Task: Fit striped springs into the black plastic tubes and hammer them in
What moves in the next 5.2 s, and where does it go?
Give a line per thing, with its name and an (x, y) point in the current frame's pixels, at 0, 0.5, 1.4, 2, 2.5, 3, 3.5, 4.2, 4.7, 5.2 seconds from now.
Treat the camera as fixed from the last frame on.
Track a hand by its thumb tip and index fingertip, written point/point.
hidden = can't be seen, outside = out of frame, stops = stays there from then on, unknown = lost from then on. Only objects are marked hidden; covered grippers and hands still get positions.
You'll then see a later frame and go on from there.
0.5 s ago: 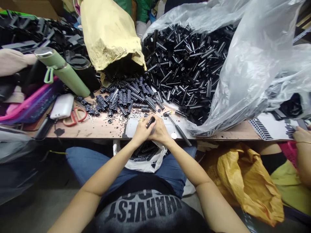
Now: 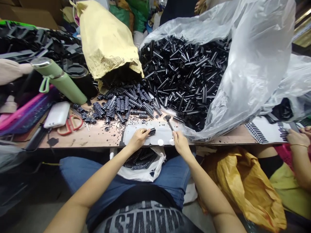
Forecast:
small hammer: (174, 133) (170, 137) (149, 131) (155, 137) (167, 133) (168, 124) (178, 135) stops
striped spring: (150, 132) (150, 134) (143, 138) (143, 135) (150, 131) hidden hidden hidden hidden hidden
black plastic tube: (152, 131) (153, 133) (143, 138) (143, 135) (152, 130) hidden hidden hidden hidden hidden
striped spring: hidden hidden hidden hidden hidden hidden (135, 126) (102, 116) (107, 109) (124, 115)
left hand: (148, 136)/(152, 131) (147, 137)/(152, 132) (160, 147)/(157, 134) (159, 146)/(155, 131) (151, 137)/(154, 131) (135, 116)/(138, 118) (130, 132)/(132, 133) (98, 118)/(98, 110) (104, 114)/(109, 103) unknown
right hand: (174, 134)/(173, 138) (168, 138)/(167, 144) (149, 125)/(150, 131) (155, 137)/(155, 142) (164, 135)/(166, 138) (161, 119)/(160, 119) (138, 121)/(138, 121) (102, 112)/(105, 114) (103, 110)/(105, 108) (159, 103)/(159, 105)

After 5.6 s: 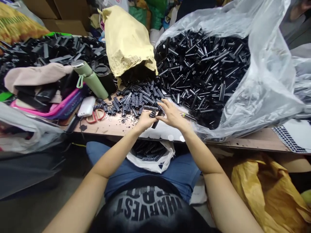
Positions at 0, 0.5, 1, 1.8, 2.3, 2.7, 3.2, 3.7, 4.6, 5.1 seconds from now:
small hammer: (190, 132) (190, 132) (190, 132) (190, 132) (191, 132) (183, 133) (161, 136) (185, 129) stops
striped spring: (152, 115) (146, 123) (148, 129) (155, 130) (163, 127) (160, 126) (158, 128) hidden hidden hidden
black plastic tube: (157, 119) (158, 123) (150, 127) (156, 128) (164, 127) (162, 126) (159, 127) hidden hidden hidden
striped spring: hidden hidden hidden hidden hidden hidden hidden hidden (149, 113) (150, 124)
black plastic tube: hidden hidden hidden hidden hidden hidden hidden hidden (156, 114) (158, 124)
left hand: (159, 118)/(157, 119) (152, 113)/(153, 115) (149, 114)/(152, 118) (158, 119)/(162, 122) (158, 129)/(165, 126) (157, 128)/(162, 125) (165, 137)/(165, 125) (155, 114)/(156, 114) (159, 113)/(154, 115) (153, 112)/(156, 111)
right hand: (158, 116)/(157, 106) (154, 135)/(158, 110) (148, 137)/(149, 112) (155, 136)/(157, 118) (179, 131)/(182, 124) (182, 134)/(181, 138) (163, 138)/(164, 141) (184, 128)/(186, 130) (152, 122)/(156, 103) (151, 139)/(159, 110)

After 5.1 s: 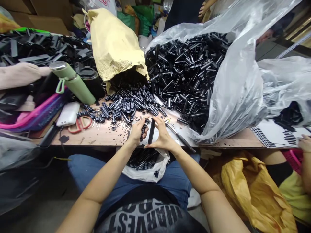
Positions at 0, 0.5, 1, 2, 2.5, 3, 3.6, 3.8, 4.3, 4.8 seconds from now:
small hammer: (181, 137) (181, 137) (181, 137) (162, 141) (175, 131) (178, 136) stops
striped spring: (143, 131) (146, 135) (157, 132) hidden hidden hidden hidden hidden hidden hidden
black plastic tube: (152, 131) (150, 133) (158, 131) hidden hidden hidden hidden hidden hidden hidden
striped spring: hidden hidden hidden hidden hidden (150, 118) (147, 127) (149, 126) (144, 131) (145, 130)
black plastic tube: hidden hidden hidden hidden hidden (160, 107) (161, 125) (157, 138) stops
left hand: (146, 118)/(149, 117) (150, 121)/(152, 123) (154, 136)/(158, 129) (157, 140)/(160, 132) (154, 110)/(149, 106) (154, 108)/(153, 108) (148, 120)/(150, 118) (152, 126)/(152, 122) (144, 132)/(142, 128) (147, 118)/(150, 119)
right hand: (145, 148)/(152, 116) (143, 148)/(151, 119) (159, 137)/(164, 127) (163, 142)/(164, 146) (170, 116)/(170, 116) (160, 108)/(160, 112) (154, 128)/(160, 118) (154, 145)/(158, 128) (152, 144)/(161, 126) (153, 148)/(159, 122)

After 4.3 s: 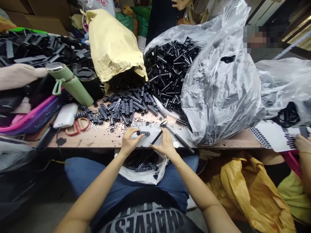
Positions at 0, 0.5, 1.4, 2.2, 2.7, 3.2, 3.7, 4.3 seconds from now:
small hammer: (178, 137) (178, 137) (178, 137) (175, 141) (168, 136) (152, 146) (175, 133) (180, 137)
striped spring: (143, 133) (143, 133) (150, 137) (152, 137) (149, 135) hidden hidden hidden
black plastic tube: (156, 137) (156, 138) (152, 136) (153, 136) (150, 134) hidden hidden hidden
left hand: (142, 134)/(141, 130) (145, 120)/(148, 121) (152, 131)/(153, 128) (158, 144)/(158, 134) (163, 140)/(159, 128) (160, 140)/(158, 127) (152, 148)/(159, 142) (143, 129)/(146, 120)
right hand: (150, 146)/(160, 128) (152, 150)/(158, 124) (147, 146)/(150, 125) (172, 145)/(170, 147) (168, 139)/(167, 143) (154, 147)/(156, 149) (173, 131)/(175, 131) (144, 123)/(147, 126)

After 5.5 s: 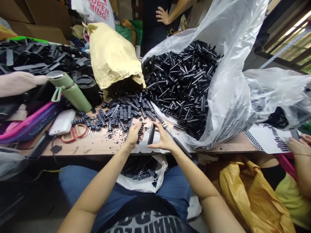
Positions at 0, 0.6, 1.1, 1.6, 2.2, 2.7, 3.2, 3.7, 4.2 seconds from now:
small hammer: (178, 142) (178, 142) (178, 142) (177, 140) (151, 145) (174, 135) (178, 137) stops
striped spring: (140, 133) (143, 139) (145, 142) (148, 138) (145, 140) (151, 158) hidden hidden hidden
black plastic tube: (152, 134) (146, 137) (146, 141) (151, 137) (145, 139) (152, 157) hidden hidden hidden
striped spring: hidden hidden hidden hidden hidden hidden (134, 112) (140, 121) (144, 135)
black plastic tube: hidden hidden hidden hidden hidden hidden hidden (147, 125) (153, 136)
left hand: (143, 122)/(146, 122) (147, 125)/(148, 129) (149, 129)/(150, 133) (146, 141)/(151, 137) (155, 149)/(154, 137) (142, 124)/(138, 117) (136, 112)/(135, 109) (150, 121)/(145, 122) (147, 124)/(150, 123)
right hand: (147, 146)/(151, 120) (144, 151)/(147, 124) (144, 152)/(147, 129) (173, 139)/(174, 139) (154, 148)/(154, 150) (173, 134)/(175, 135) (168, 105)/(166, 106) (146, 129)/(146, 124) (149, 150)/(154, 122)

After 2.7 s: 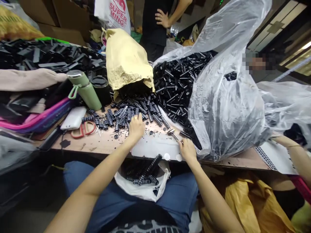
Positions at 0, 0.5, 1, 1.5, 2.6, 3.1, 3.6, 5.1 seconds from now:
small hammer: (181, 144) (184, 146) (184, 146) (184, 146) (184, 146) (183, 148) (176, 156) (182, 151)
striped spring: hidden (141, 116) (147, 125) (150, 140) (152, 148) (158, 145) (156, 146) hidden
black plastic tube: hidden hidden (153, 130) (160, 143) (155, 146) (161, 144) (159, 145) hidden
left hand: (148, 129)/(145, 121) (143, 116)/(142, 112) (157, 126)/(152, 127) (155, 129)/(157, 129) (158, 137)/(159, 137) (156, 148)/(160, 144) (157, 150)/(160, 143) (156, 132)/(154, 131)
right hand: (178, 142)/(180, 143) (175, 112)/(173, 112) (152, 134)/(152, 129) (154, 156)/(162, 128) (151, 158)/(157, 135) (179, 146)/(182, 146) (176, 157)/(175, 161) (186, 135)/(184, 136)

